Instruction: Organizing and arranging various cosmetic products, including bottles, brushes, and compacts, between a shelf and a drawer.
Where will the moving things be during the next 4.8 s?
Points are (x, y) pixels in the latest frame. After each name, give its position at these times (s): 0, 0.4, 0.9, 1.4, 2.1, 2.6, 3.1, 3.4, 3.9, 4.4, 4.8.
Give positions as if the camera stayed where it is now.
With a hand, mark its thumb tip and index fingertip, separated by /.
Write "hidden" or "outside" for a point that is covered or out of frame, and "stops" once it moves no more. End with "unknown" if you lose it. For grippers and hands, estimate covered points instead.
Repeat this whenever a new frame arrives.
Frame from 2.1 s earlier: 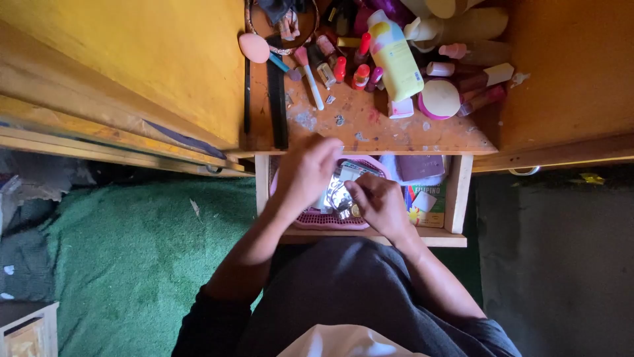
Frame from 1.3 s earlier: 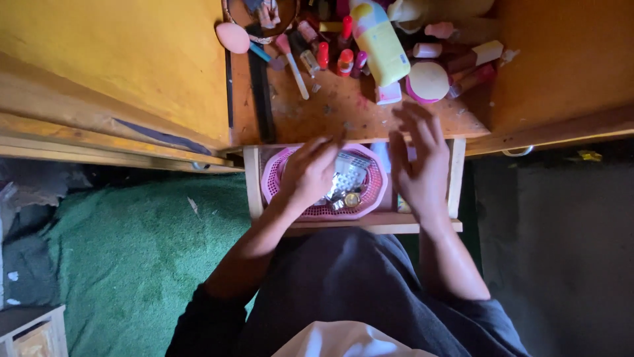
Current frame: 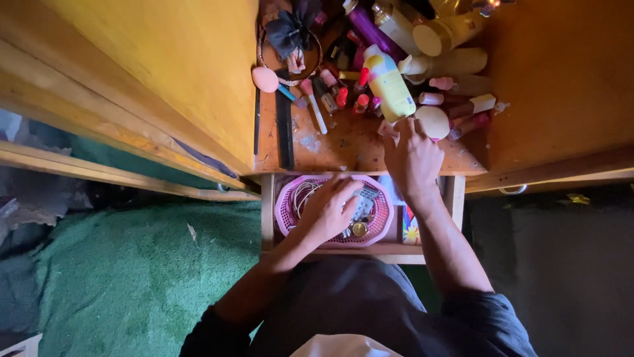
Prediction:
small white and pink packet: (388, 130) (390, 129) (391, 128) (380, 171) (330, 212) (329, 206) hidden hidden hidden hidden hidden
patterned headbands with black bow: (289, 48) (289, 48) (289, 48) (289, 48) (289, 48) (289, 48) (289, 48) (289, 48) (289, 48) (280, 40) (276, 46)
left hand: (356, 197)/(363, 188) (370, 173)/(375, 160) (360, 163)/(362, 150) (358, 175)/(362, 165) (294, 194)/(302, 185) (300, 199)/(307, 199) (312, 183)/(321, 180) (312, 161)/(324, 157) (321, 137)/(334, 136) (321, 144)/(332, 135) (321, 143)/(331, 139)
right hand: (388, 132)/(398, 131) (388, 138)/(395, 125) (377, 125)/(401, 125) (375, 186)/(387, 161) (323, 222)/(319, 203) (328, 213)/(322, 202) (328, 181)/(321, 174) (330, 167)/(325, 156) (337, 126)/(331, 119) (298, 43)/(279, 12) (296, 49)/(280, 32)

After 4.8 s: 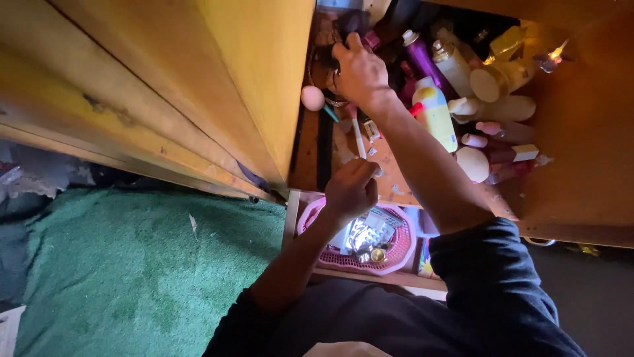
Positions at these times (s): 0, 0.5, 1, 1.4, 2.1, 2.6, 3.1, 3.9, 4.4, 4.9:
patterned headbands with black bow: (326, 67) (346, 56) (428, 39) (378, 140) (409, 233) (416, 245) (431, 249) (463, 263) (441, 247) (449, 242)
pink plastic basket: (358, 236) (358, 236) (358, 236) (358, 236) (358, 236) (358, 236) (358, 236) (360, 235) (351, 233) (345, 228)
left hand: (365, 175)/(377, 174) (365, 177)/(379, 172) (379, 163)/(382, 156) (338, 119)/(359, 130) (358, 197)/(375, 201) (387, 228)/(393, 220) (412, 250)/(418, 236) (324, 203)/(329, 200) (315, 222)/(319, 211) (315, 235)/(318, 220)
right hand: (348, 75)/(335, 56) (378, 29)/(365, 13) (455, 24)/(466, 12) (407, 177)/(413, 166) (460, 260)/(465, 254) (461, 272)/(463, 259) (445, 255)/(451, 245) (511, 266)/(506, 258) (492, 258)/(479, 257) (497, 247)/(490, 242)

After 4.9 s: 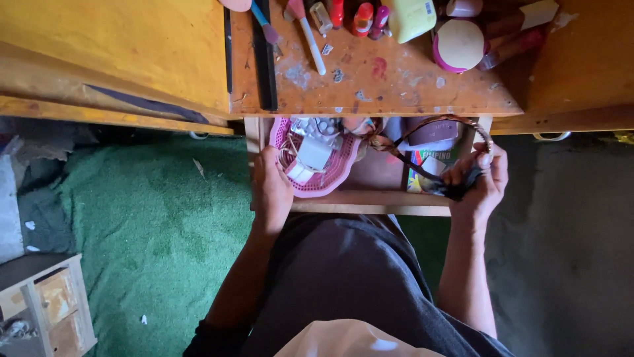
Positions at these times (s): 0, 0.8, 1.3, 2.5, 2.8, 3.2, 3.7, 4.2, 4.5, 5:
patterned headbands with black bow: (433, 154) (433, 187) (409, 170) (380, 167) (374, 161) (379, 164) (384, 158) stops
left hand: (276, 166)/(276, 149) (358, 160)/(374, 146) (351, 168)/(370, 137) (356, 170)/(356, 150) (355, 161)/(357, 145) (370, 159)/(377, 156) (371, 175)/(373, 169) (367, 176)/(373, 163) (367, 171)/(373, 162) (365, 176)/(371, 167)
right hand: (487, 153)/(480, 148) (481, 184)/(470, 172) (450, 170)/(439, 151) (390, 147)/(399, 128) (391, 150)/(387, 131) (394, 156)/(399, 139) (401, 156)/(404, 137) (389, 157)/(402, 149) (370, 184)/(384, 175) (389, 166)/(395, 160)

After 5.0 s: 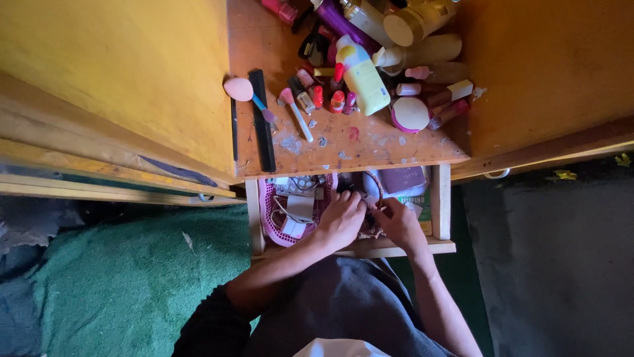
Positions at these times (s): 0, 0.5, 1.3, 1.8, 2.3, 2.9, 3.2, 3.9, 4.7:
pale yellow bottle with white cap: (363, 76) (363, 76) (363, 76) (363, 76) (364, 78) (329, 60) (299, 54) (278, 37) (278, 37)
plain black headband: (310, 44) (310, 44) (310, 44) (310, 44) (306, 35) (301, 25) (274, 24) (260, 20) (260, 20)
left hand: (353, 220)/(357, 212) (348, 219)/(350, 216) (302, 165)/(307, 155) (306, 61)/(302, 57) (349, 36)/(333, 5) (289, 38)/(285, 32) (257, 37)/(256, 32) (359, 9)/outside outside
right hand: (372, 209)/(377, 205) (374, 209)/(376, 208) (330, 167)/(328, 160) (324, 150)/(322, 145) (334, 145)/(330, 143) (348, 119)/(372, 97) (304, 117)/(318, 79) (372, 73)/(384, 46) (384, 82)/(409, 51)

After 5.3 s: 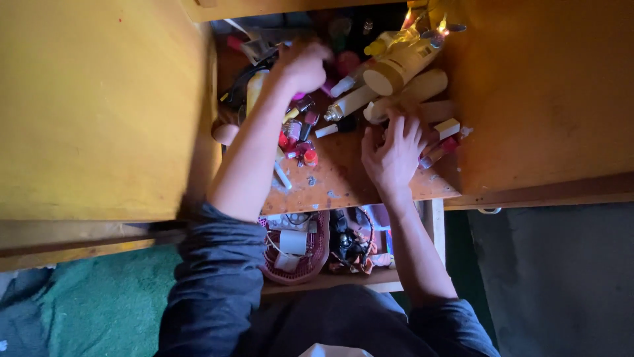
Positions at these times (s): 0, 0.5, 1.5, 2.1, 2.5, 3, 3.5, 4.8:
translucent cream pump bottle: (410, 93) (410, 93) (410, 93) (439, 88) (398, 84) (337, 80) (385, 109) (406, 115)
round pink compact with cream lid: (400, 157) (400, 157) (403, 160) (391, 159) (383, 157) (371, 159) (360, 162) (360, 162)
purple spray can: hidden (290, 69) (299, 87) stops
tiny brown hair clip: hidden hidden hidden hidden hidden (411, 176) hidden (318, 238)
left hand: (306, 69)/(333, 62) (305, 120)/(315, 102) (380, 139)/(383, 98) (444, 130)/(460, 115) (365, 103)/(362, 94) (303, 115)/(289, 109) (356, 136)/(349, 129) (313, 244)/(314, 236)
right hand: (370, 130)/(388, 114) (322, 137)/(332, 122) (400, 173)/(424, 144) (393, 169)/(439, 143) (364, 155)/(401, 121) (332, 154)/(334, 123) (399, 133)/(392, 119) (318, 243)/(317, 236)

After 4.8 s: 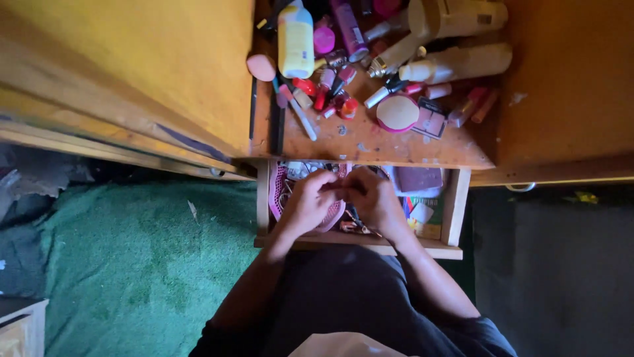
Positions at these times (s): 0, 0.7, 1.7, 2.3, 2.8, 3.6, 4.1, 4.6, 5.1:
pale yellow bottle with white cap: (295, 41) (295, 41) (295, 41) (302, 27) (332, 38) (383, 43) stops
orange-red nail polish bottle: (348, 107) (348, 107) (372, 88) (377, 83) (377, 83) hidden hidden hidden hidden
small clear cosmetic bottle: hidden hidden hidden hidden hidden (275, 49) (275, 49) (278, 42) (280, 34)
left hand: (340, 190)/(342, 182) (308, 177)/(311, 178) (312, 119)/(313, 118) (306, 41)/(285, 18) (282, 35)/(309, 52) (350, 103)/(366, 98) (278, 136)/(289, 133) (271, 118)/(283, 120) (275, 117)/(286, 120)
right hand: (344, 190)/(343, 183) (332, 184)/(327, 175) (372, 98)/(374, 68) (353, 135)/(351, 127) (353, 134)/(350, 128) (353, 133)/(354, 131) (319, 81)/(313, 68) (266, 46)/(278, 53) (283, 25)/(288, 39)

